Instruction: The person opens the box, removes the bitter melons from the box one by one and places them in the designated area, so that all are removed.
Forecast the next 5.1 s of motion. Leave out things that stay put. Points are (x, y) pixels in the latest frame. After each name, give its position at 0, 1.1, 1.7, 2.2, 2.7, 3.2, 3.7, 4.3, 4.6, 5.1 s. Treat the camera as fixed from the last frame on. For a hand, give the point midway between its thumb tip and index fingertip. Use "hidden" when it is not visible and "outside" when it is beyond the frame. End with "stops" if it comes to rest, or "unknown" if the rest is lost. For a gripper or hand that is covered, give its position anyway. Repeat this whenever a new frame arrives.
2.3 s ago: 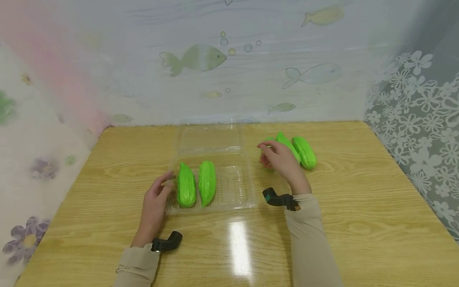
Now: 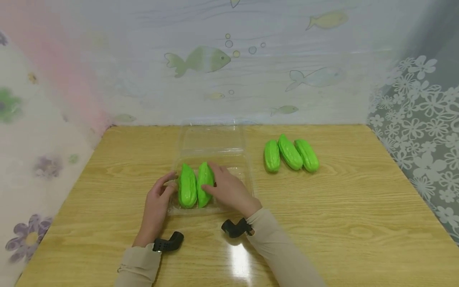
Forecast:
green bitter melon: (205, 184) (204, 183) (205, 181) (207, 182) (216, 177) (224, 167) (226, 163) (241, 155) (255, 155) (272, 150)
right hand: (204, 173) (201, 175) (202, 172) (206, 167) (214, 164) (228, 154) (228, 153) (247, 151) (258, 150) (278, 147)

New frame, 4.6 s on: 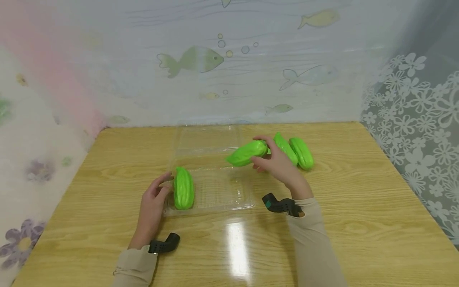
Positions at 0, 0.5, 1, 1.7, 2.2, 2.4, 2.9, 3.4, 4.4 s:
green bitter melon: (247, 153) (270, 149) (306, 152) (336, 144) (333, 147) (333, 145) (326, 143) (324, 148) (321, 152)
left hand: (168, 179) (167, 182) (168, 188) (168, 190) (168, 189) (168, 190) (168, 181) stops
right hand: (250, 148) (270, 145) (300, 146) (328, 142) (329, 143) (329, 144) (330, 142) (330, 150) (321, 152)

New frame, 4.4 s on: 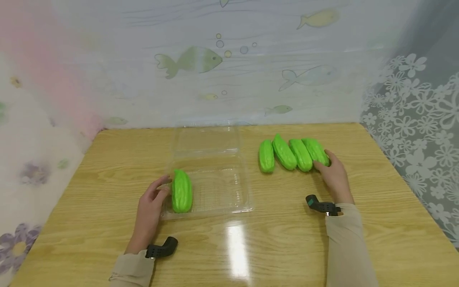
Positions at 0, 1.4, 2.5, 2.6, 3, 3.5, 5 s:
right hand: (320, 153) (327, 148) (284, 147) (279, 148) (253, 154) (223, 172) (188, 192)

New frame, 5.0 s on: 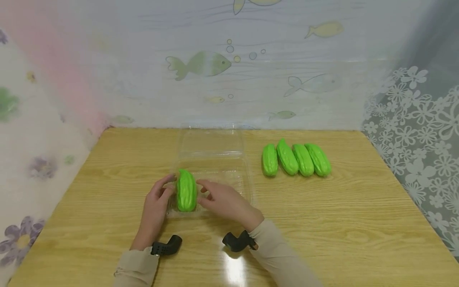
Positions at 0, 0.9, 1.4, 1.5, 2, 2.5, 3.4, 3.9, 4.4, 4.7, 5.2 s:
green bitter melon: (186, 191) (187, 190) (190, 179) (190, 178) (193, 170) (198, 163) (225, 148) (244, 144) (264, 145) (271, 146) (292, 143)
left hand: (171, 180) (172, 180) (173, 178) (173, 178) (172, 179) (172, 178) (171, 179) (171, 181) (171, 185) (170, 188) (170, 189)
right hand: (193, 189) (181, 194) (183, 185) (183, 184) (191, 176) (195, 168) (224, 152) (243, 143) (263, 140) (270, 143) (291, 142)

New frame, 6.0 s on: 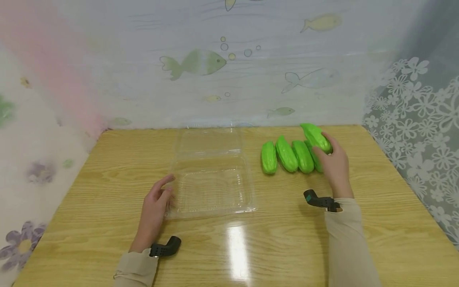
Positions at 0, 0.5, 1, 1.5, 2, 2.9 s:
green bitter melon: (316, 138) (327, 141) (332, 146) (332, 152) stops
right hand: (317, 137) (329, 139) (336, 143) (336, 150) unknown

